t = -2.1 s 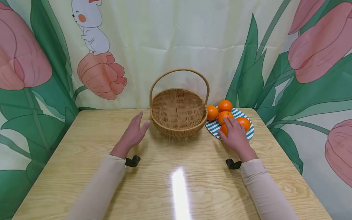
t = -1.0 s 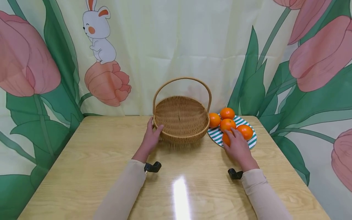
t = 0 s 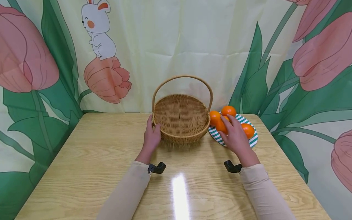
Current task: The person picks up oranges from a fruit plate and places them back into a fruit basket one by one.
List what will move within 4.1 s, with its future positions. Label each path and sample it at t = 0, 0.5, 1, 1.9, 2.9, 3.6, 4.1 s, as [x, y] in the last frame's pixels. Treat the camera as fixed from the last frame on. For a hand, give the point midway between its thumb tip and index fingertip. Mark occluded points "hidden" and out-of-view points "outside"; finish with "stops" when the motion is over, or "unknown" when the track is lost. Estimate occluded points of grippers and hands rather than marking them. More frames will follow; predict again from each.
orange: [223, 125] [218, 118] [204, 113] [187, 122] [183, 131] [185, 123] [185, 123]
right hand: [222, 124] [216, 118] [203, 113] [185, 123] [183, 128] [212, 111] [225, 117]

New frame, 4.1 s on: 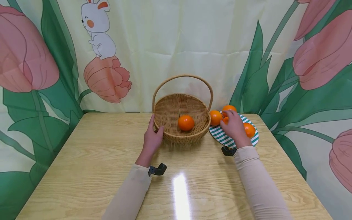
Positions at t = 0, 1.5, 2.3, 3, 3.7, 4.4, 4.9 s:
orange: [229, 123] [230, 114] [215, 110] [190, 119] [178, 126] [177, 131] [177, 128]
right hand: [225, 117] [230, 115] [215, 110] [190, 117] [179, 124] [179, 130] [182, 126]

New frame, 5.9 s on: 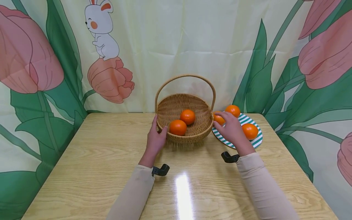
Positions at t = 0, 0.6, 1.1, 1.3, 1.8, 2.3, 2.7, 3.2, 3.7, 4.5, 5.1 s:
orange: [250, 131] [250, 131] [248, 130] [248, 130] [247, 130] [238, 128] [230, 123] [220, 117] [208, 116] [196, 121] [195, 127]
right hand: [217, 118] [234, 122] [244, 127] [245, 128] [245, 129] [237, 126] [230, 122] [219, 117] [206, 116] [195, 120] [194, 125]

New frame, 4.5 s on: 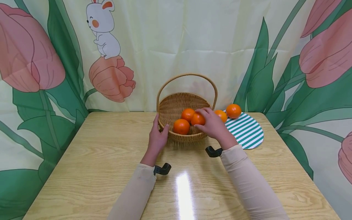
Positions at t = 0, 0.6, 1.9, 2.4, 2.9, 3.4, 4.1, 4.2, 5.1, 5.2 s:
orange: [198, 120] [196, 126] [191, 127] stops
right hand: [197, 119] [196, 124] [217, 112] [220, 113] [219, 115] [219, 117] [223, 118] [223, 117] [224, 110] [222, 110]

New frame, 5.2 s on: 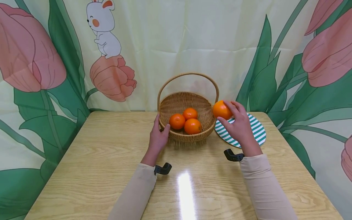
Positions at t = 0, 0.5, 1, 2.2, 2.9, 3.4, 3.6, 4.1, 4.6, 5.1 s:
orange: [222, 111] [211, 111] [205, 111] [202, 114] stops
right hand: [224, 110] [211, 110] [204, 112] [201, 112] [211, 111] [221, 109] [226, 108] [232, 106] stops

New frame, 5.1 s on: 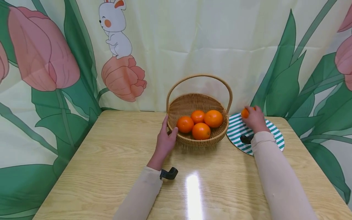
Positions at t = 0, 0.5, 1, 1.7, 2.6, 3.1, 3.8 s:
orange: [248, 114] [249, 116] [246, 116] [245, 114] [227, 115] [207, 121] [195, 127]
right hand: [247, 112] [248, 115] [246, 115] [245, 115] [226, 118] [206, 125] [193, 127]

